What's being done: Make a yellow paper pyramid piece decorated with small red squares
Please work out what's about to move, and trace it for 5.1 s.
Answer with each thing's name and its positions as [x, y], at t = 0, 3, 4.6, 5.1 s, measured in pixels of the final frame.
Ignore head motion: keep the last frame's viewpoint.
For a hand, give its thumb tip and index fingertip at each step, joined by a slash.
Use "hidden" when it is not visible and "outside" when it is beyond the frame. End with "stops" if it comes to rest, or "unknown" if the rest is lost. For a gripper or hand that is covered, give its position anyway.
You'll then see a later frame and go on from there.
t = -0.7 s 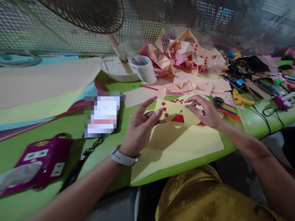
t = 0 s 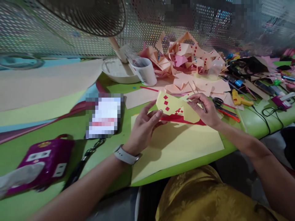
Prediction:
yellow paper cutout with red diamonds: [177, 108] [151, 106] [150, 110] [150, 110]
yellow hot glue gun: [240, 99] hidden [188, 111] [189, 111]
left hand: [162, 111]/[158, 102] [164, 109]/[164, 114] [168, 115]/[167, 122] [169, 115]/[165, 124]

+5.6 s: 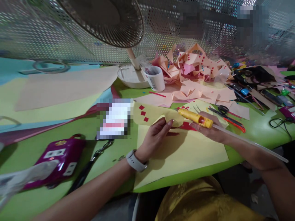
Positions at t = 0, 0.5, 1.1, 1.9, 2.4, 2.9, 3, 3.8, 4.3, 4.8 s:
yellow paper cutout with red diamonds: [158, 115] [159, 114] [159, 114] [154, 113] [152, 112] [151, 112] [150, 112] stops
yellow hot glue gun: [196, 118] [240, 100] [247, 108] [243, 109] stops
metal tweezers: [198, 110] [198, 110] [198, 110] [205, 116] [209, 107] [207, 108] [208, 105] [201, 102] [199, 101] [195, 103]
right hand: [192, 123]/[197, 124] [225, 105]/[226, 102] [243, 114]/[246, 107] [207, 124]/[210, 124] [209, 113]/[205, 107] [199, 106]/[202, 110] [201, 103]/[202, 107] [197, 97]/[199, 99] [194, 97]/[197, 98] [192, 99]/[193, 100]

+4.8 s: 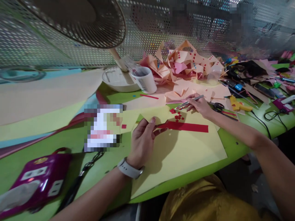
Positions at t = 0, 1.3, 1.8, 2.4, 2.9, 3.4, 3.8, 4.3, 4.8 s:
yellow paper cutout with red diamonds: [139, 117] [140, 116] [140, 116] [140, 116] [141, 116] [140, 116] [141, 116] [144, 116] [147, 117]
metal tweezers: [190, 103] [188, 103] [188, 104] [189, 103] [191, 103] [191, 104] [189, 104] [192, 102] [184, 104]
small red paper square: hidden hidden hidden hidden hidden hidden hidden [176, 110] [159, 113]
left hand: [157, 118]/[155, 124] [158, 119]/[155, 125] [159, 119]/[155, 125] [158, 118]/[155, 125] [158, 118]/[155, 125] [158, 118]/[155, 125] [158, 118]/[155, 126] [160, 119]/[160, 119] [163, 120]/[163, 117]
right hand: [186, 98]/[188, 99] [184, 99]/[185, 100] [183, 100]/[184, 101] [184, 99]/[186, 99] [188, 100]/[190, 100] [187, 99]/[188, 100] [186, 99]/[186, 100] [188, 96]/[190, 97] [180, 96]/[182, 96]

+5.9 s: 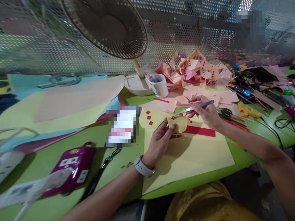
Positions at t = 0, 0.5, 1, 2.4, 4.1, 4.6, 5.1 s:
yellow hot glue gun: [247, 111] [247, 111] [247, 111] [247, 111] [252, 106] [206, 119] [191, 129]
metal tweezers: [195, 108] [196, 109] [196, 109] [195, 125] [206, 125] stops
left hand: [177, 125]/[177, 125] [176, 126]/[177, 125] [177, 127]/[177, 127] [177, 127]/[172, 138] [179, 125]/[176, 127] [181, 126]/[179, 125] [180, 127]/[180, 124]
right hand: [190, 103]/[191, 102] [190, 104]/[191, 103] [189, 106]/[190, 104] [184, 130]/[178, 124] [254, 111]/[255, 102] [203, 125]/[203, 123] [190, 136]/[196, 135]

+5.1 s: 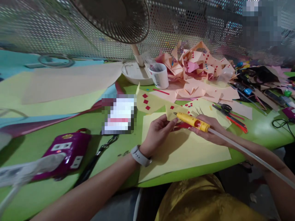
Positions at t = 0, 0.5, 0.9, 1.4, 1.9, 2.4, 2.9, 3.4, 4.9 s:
yellow paper cutout with red diamonds: [164, 106] [165, 106] [165, 107] [165, 107] [165, 106] [163, 106] [163, 105] [163, 106] [153, 104]
yellow hot glue gun: [193, 122] [193, 122] [193, 122] [192, 123] [193, 122] [236, 106] [245, 109] [248, 110] [248, 110]
metal tweezers: [205, 120] [205, 120] [205, 120] [205, 120] [205, 120] [205, 120] [205, 120] [205, 120] [204, 99]
small red paper square: [172, 107] [173, 108] [172, 108] [172, 107] [172, 108] [171, 107] [171, 107] [171, 108] [161, 103]
left hand: [180, 119]/[180, 117] [181, 119]/[180, 117] [180, 119]/[180, 117] [181, 120]/[180, 117] [181, 119]/[180, 117] [179, 119]/[178, 116] [180, 118]/[176, 118] [179, 118]/[176, 118] [172, 113]/[169, 113]
right hand: [190, 128]/[196, 128] [189, 129]/[195, 128] [189, 129]/[195, 128] [190, 130]/[193, 127] [192, 129]/[194, 126] [230, 114]/[232, 106] [247, 115]/[244, 108] [230, 118]/[231, 118] [204, 94]/[204, 99]

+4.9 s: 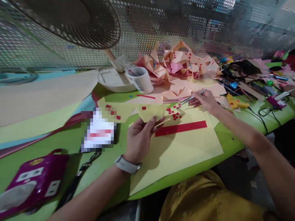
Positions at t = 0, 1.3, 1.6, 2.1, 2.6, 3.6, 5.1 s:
yellow paper cutout with red diamonds: [135, 110] [138, 111] [138, 111] [139, 111] [139, 110] [139, 111] [141, 114]
metal tweezers: [192, 98] [187, 103] [188, 103] [187, 103] [188, 104] [180, 105] [180, 106]
small red paper square: [144, 108] [146, 109] [147, 109] [148, 109] [148, 109] [149, 109] [151, 110]
small red paper square: hidden hidden hidden hidden [174, 110] [155, 113] [156, 114]
left hand: [157, 117]/[156, 117] [160, 117]/[158, 117] [160, 118]/[158, 119] [160, 118]/[159, 118] [161, 118]/[159, 118] [157, 118]/[160, 120] [159, 119]/[161, 120]
right hand: [190, 93]/[191, 98] [188, 99]/[186, 100] [188, 99]/[187, 100] [188, 99]/[187, 100] [188, 99]/[187, 99] [180, 98]/[180, 97] [180, 99]/[180, 99]

